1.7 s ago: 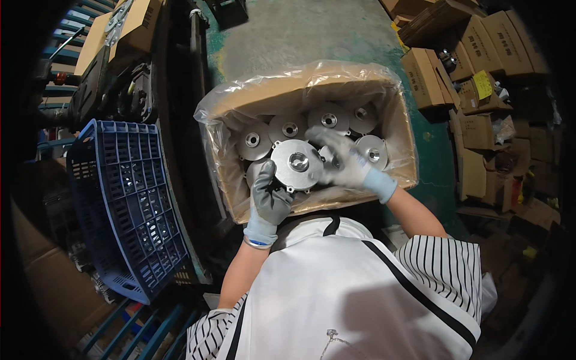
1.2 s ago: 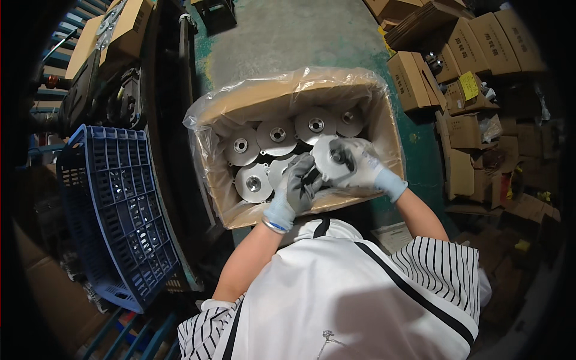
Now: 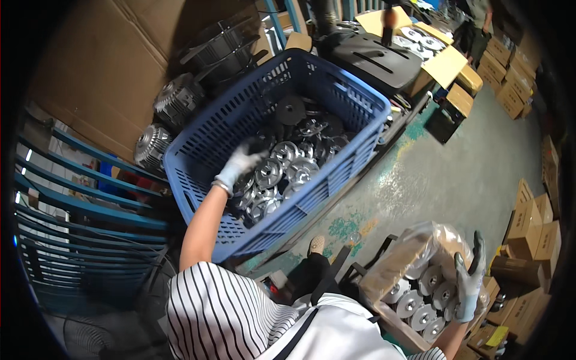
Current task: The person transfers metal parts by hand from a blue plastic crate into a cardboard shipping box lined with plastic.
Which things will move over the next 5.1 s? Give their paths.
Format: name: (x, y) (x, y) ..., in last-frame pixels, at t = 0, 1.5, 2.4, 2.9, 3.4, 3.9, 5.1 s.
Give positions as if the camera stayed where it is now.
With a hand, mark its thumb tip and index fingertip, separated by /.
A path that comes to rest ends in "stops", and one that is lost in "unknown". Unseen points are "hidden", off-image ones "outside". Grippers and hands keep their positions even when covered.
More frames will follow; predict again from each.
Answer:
round silver metal cover: hidden (282, 149) (464, 309) (452, 312) (448, 298) (394, 287) (399, 294)
round silver metal cover: hidden (219, 154) (430, 300) (426, 294) (405, 277) (353, 260) (431, 309)
left hand: (268, 156)/(258, 142) (201, 157)/(216, 139) (438, 294)/(449, 283) (426, 298)/(435, 277) (401, 276)/(412, 249) (340, 261)/(355, 245) (425, 279)/(426, 264)
right hand: (458, 261)/(477, 238) (297, 154)/(298, 140) (437, 330)/(454, 314) (433, 327)/(447, 310) (429, 314)/(446, 293) (398, 303)/(383, 290) (412, 322)/(435, 303)

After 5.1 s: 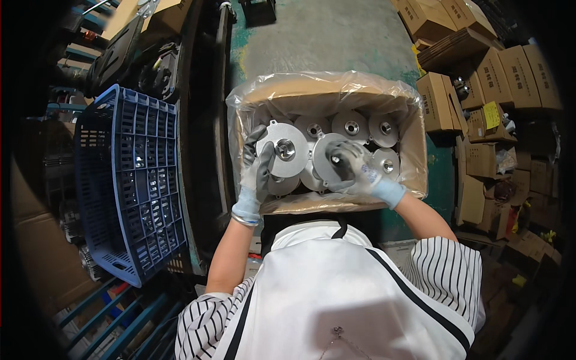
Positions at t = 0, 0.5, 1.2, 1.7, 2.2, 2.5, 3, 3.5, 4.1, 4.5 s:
round silver metal cover: (335, 159) (318, 173) stops
round silver metal cover: (283, 149) (249, 147) (307, 149) (355, 167) stops
round silver metal cover: hidden hidden hidden (298, 148) (298, 154) (300, 157) (305, 159) (376, 160) (384, 167) (385, 165)
left hand: (272, 145)/(265, 131) (248, 159)/(233, 137) (282, 144)/(289, 129) (278, 137)/(278, 124) (270, 145)/(275, 131) (270, 146)/(278, 133) (277, 149)/(284, 133) (363, 158)/(355, 135) (367, 191)/(366, 147) (367, 192)/(364, 146)
right hand: (331, 188)/(331, 149) (331, 195)/(312, 170) (308, 187)/(304, 141) (351, 190)/(358, 151) (334, 175)/(367, 141) (335, 175)/(365, 139) (338, 165)/(368, 135) (371, 187)/(378, 141) (372, 182)/(394, 149) (372, 168)/(393, 154)

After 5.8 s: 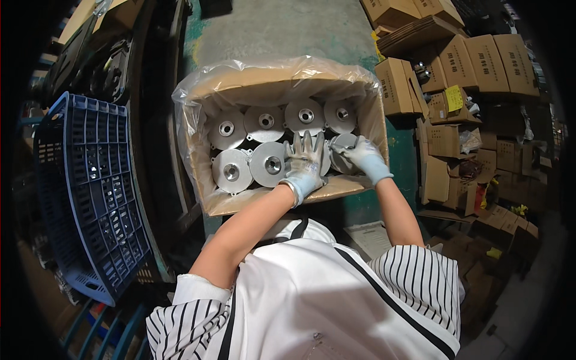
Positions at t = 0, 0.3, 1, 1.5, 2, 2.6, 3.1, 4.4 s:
left hand: (326, 182)/(320, 133) (296, 186)/(282, 137) (292, 180)/(280, 134) (225, 174)/(159, 130) (95, 209)/(79, 200) (111, 208)/(106, 196) (85, 220)/(83, 209) (141, 244)/(132, 224)
right hand: (335, 150)/(359, 142) (306, 173)/(322, 143) (302, 179)/(309, 147) (304, 171)/(313, 138) (248, 147)/(250, 112) (197, 157)/(198, 124) (195, 157)/(196, 125) (197, 175)/(199, 149)

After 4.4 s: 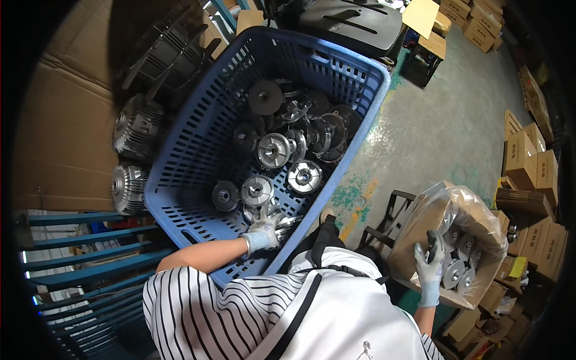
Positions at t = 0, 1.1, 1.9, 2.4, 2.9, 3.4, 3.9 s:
round silver metal cover: hidden (329, 168) (450, 248) (429, 221) (442, 228) stops
round silver metal cover: hidden (282, 134) (416, 238) (397, 255) (432, 259) (452, 257) (447, 237)
round silver metal cover: hidden (291, 190) (406, 266) (394, 280) (425, 282) (448, 282) (414, 266)
round silver metal cover: hidden (270, 212) (395, 273) (386, 287) (417, 285) (442, 278) (408, 263)
left hand: (282, 241)/(282, 216) (243, 190)/(274, 174) (390, 263)/(406, 251) (379, 280)/(389, 268) (412, 284)/(420, 276) (435, 287)/(440, 276) (397, 273)/(409, 260)
right hand: (418, 248)/(431, 233) (414, 255)/(407, 197) (437, 267)/(452, 242) (420, 234)/(424, 217) (454, 267)/(438, 244) (464, 275)/(462, 255) (436, 252)/(447, 232)

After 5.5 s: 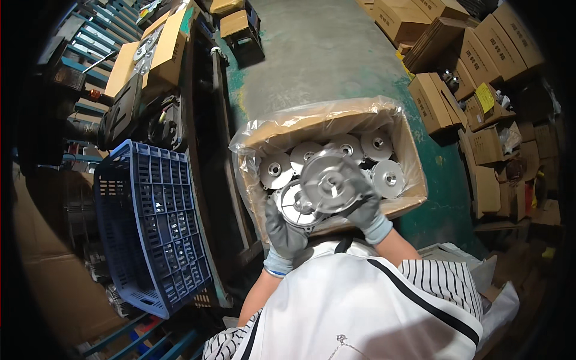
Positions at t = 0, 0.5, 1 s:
round silver metal cover: (331, 183) (350, 151) (345, 152)
right hand: (348, 192)/(335, 163) (335, 167)/(347, 143) (323, 161)/(342, 142)

